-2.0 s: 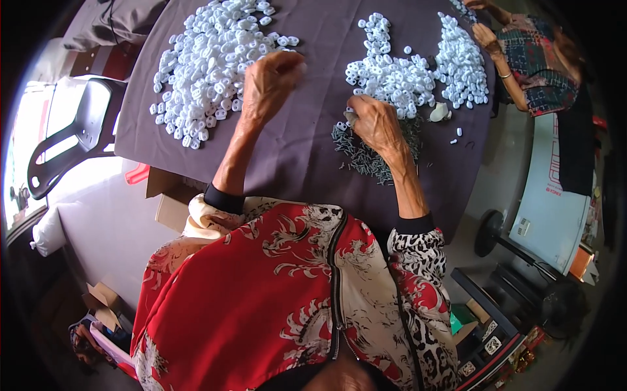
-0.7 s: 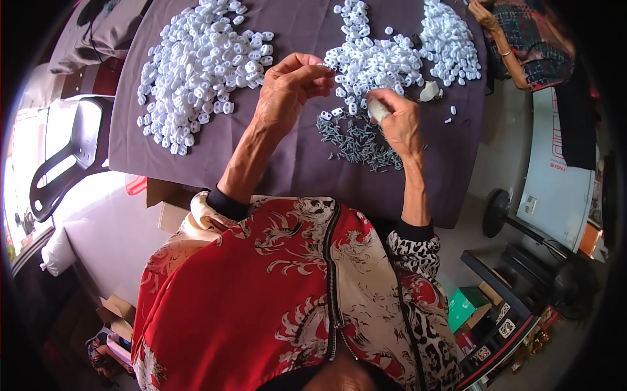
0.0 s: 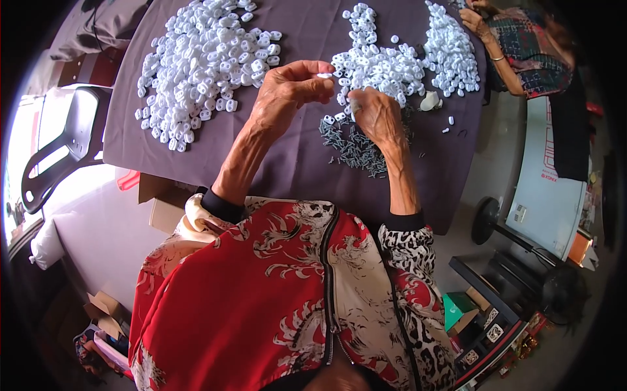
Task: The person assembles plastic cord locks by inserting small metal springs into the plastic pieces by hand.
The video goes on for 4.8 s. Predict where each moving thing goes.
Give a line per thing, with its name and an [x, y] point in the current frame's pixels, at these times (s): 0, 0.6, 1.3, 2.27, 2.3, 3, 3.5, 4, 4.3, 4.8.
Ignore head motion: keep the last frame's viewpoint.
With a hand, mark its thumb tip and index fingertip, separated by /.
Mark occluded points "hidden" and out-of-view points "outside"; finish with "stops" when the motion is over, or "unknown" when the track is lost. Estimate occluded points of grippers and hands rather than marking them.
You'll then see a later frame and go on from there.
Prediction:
small white plastic cord lock plunger: [325, 75] [323, 73] [342, 68] [420, 49] [419, 48] [428, 54] [423, 57] [421, 59] [420, 63] [418, 65]
small metal spring: hidden hidden hidden hidden hidden [446, 60] [436, 67] hidden hidden hidden
left hand: [327, 78]/[332, 73] [319, 70]/[324, 76] [338, 68]/[340, 72] [413, 52]/[414, 51] [412, 50]/[413, 50] [424, 54]/[426, 54] [429, 67]/[422, 57] [427, 70]/[417, 60] [425, 74]/[419, 66] [422, 74]/[417, 68]
right hand: [360, 99]/[355, 92] [369, 96]/[362, 88] [360, 123]/[362, 120] [405, 115]/[397, 112] [414, 113]/[404, 108] [464, 66]/[455, 55] [447, 70]/[443, 61] [448, 81]/[436, 74] [448, 86]/[438, 74] [439, 86]/[436, 77]

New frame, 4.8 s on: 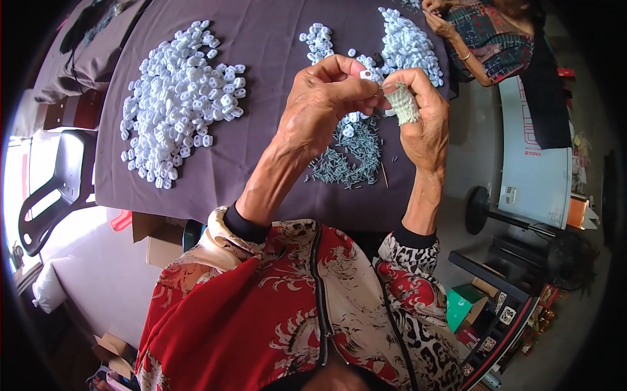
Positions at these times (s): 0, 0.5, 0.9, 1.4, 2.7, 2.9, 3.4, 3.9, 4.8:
small white plastic cord lock plunger: [366, 75] [366, 78] [362, 79] [379, 79] [382, 79] [382, 79] [378, 79] [372, 75] [334, 46]
small metal spring: hidden hidden hidden [394, 86] [394, 78] [395, 79] [391, 78] [385, 74] [346, 45]
left hand: [372, 83]/[366, 78] [373, 88]/[366, 80] [364, 87]/[359, 81] [376, 79]/[376, 78] [379, 82]/[380, 81] [380, 82]/[379, 81] [377, 83]/[377, 82] [367, 74]/[367, 74] [326, 49]/[332, 48]
right hand: [391, 90]/[387, 83] [391, 95]/[386, 91] [377, 113]/[376, 97] [408, 103]/[401, 83] [405, 86]/[401, 74] [403, 83]/[401, 74] [396, 80]/[394, 72] [400, 71]/[389, 61] [354, 134]/[353, 127]

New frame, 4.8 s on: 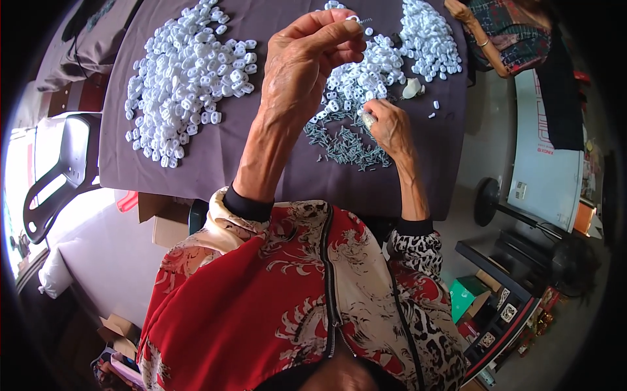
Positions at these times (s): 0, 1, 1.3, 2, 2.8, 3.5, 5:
small white plastic cord lock plunger: [354, 20] [385, 43] [383, 40] [385, 41] [383, 38] [383, 36] [384, 41]
small metal spring: [366, 20] [398, 46] [396, 41] hidden hidden hidden hidden
white oval cord lock housing: [362, 113] [415, 52] [410, 45] [415, 47] [406, 32] stops
left hand: [344, 22]/[351, 22] [379, 42]/[382, 42] [378, 41]/[380, 40] [382, 44]/[383, 41] [383, 39]/[381, 40] [382, 39]/[379, 38] [386, 44]/[388, 42]
right hand: [369, 114]/[368, 107] [429, 58]/[420, 37] [415, 59]/[416, 31] [424, 53]/[418, 35] [424, 43]/[414, 22] [418, 43]/[410, 17] [423, 54]/[409, 23]

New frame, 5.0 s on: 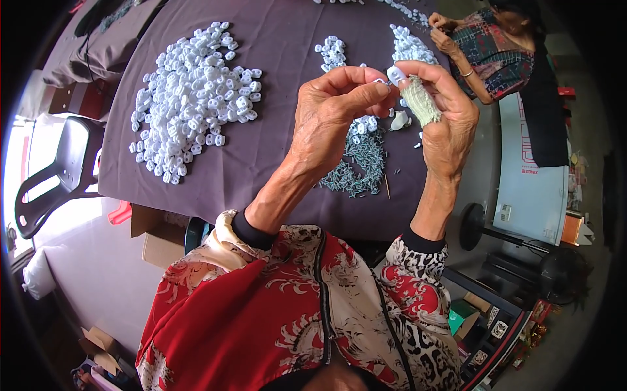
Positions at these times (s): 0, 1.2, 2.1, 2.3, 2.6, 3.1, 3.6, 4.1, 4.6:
white oval cord lock housing: [396, 75] [386, 78] [390, 90] [391, 93] [391, 94] [394, 97] [392, 102] [393, 106] [394, 113]
left hand: [382, 85]/[383, 82] [373, 79]/[377, 79] [379, 84]/[382, 90] [378, 84]/[382, 90] [377, 85]/[382, 92] [380, 87]/[385, 96] [381, 91]/[384, 97] [385, 97]/[386, 104] [384, 104]/[386, 109]
right hand: [412, 93]/[401, 66] [394, 97]/[396, 62] [396, 108]/[392, 75] [398, 107]/[392, 76] [397, 108]/[392, 79] [392, 107]/[394, 82] [393, 112]/[395, 89] [401, 117]/[398, 97] [401, 119]/[397, 102]

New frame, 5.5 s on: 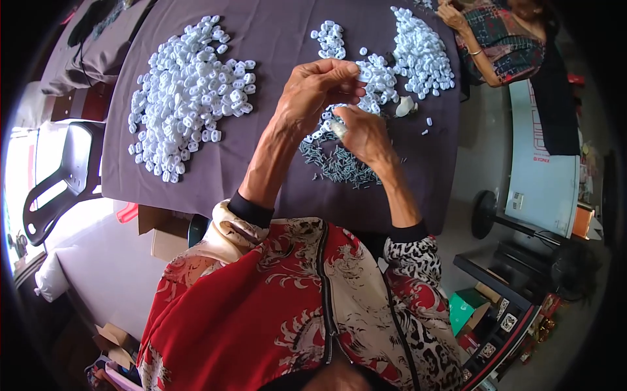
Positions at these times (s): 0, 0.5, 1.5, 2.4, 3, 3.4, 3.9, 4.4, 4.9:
white oval cord lock housing: [359, 71] [342, 59] [283, 57] hidden hidden hidden hidden hidden hidden
small white plastic cord lock plunger: hidden hidden hidden hidden [325, 114] [305, 95] [307, 101] [349, 82] [380, 62]
left hand: [353, 65]/[357, 72] [333, 52]/[336, 60] [273, 54]/[278, 58] [276, 87]/[273, 82] [318, 114]/[316, 112] [302, 96]/[302, 99] [304, 101]/[304, 101] [346, 83]/[348, 84] [374, 61]/[377, 63]
right hand: [337, 122]/[339, 114] [351, 128]/[344, 124] [359, 136]/[359, 132] [372, 142]/[367, 135] [360, 151]/[358, 146] [355, 132]/[346, 124] [339, 109]/[330, 101] [350, 160]/[349, 155] [345, 149]/[343, 150]

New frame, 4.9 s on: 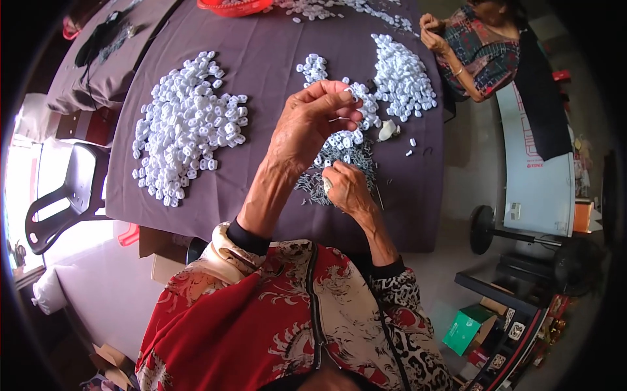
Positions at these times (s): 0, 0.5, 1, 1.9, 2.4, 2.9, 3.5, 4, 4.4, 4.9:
small white plastic cord lock plunger: [350, 91] [331, 88] [334, 98] [344, 101] [351, 103] [350, 108] [349, 108] [342, 96] [326, 86] [330, 93]
small metal spring: hidden hidden [360, 120] [355, 108] [364, 102] [360, 103] [361, 105] [354, 96] [334, 85] [339, 92]
white oval cord lock housing: hidden hidden hidden hidden hidden hidden hidden hidden [316, 156] [341, 129]
left hand: [344, 91]/[348, 93] [327, 87]/[331, 90] [334, 98]/[341, 93] [348, 110]/[350, 109] [343, 103]/[349, 92] [347, 108]/[349, 97] [349, 113]/[349, 94] [340, 102]/[341, 90] [325, 91]/[328, 84] [329, 97]/[332, 91]
right hand: [332, 176]/[330, 177] [337, 162]/[339, 161] [368, 122]/[362, 116] [363, 114]/[363, 101] [377, 107]/[366, 95] [379, 124]/[364, 94] [363, 108]/[363, 99] [359, 105]/[350, 93] [322, 160]/[323, 155] [351, 131]/[344, 127]

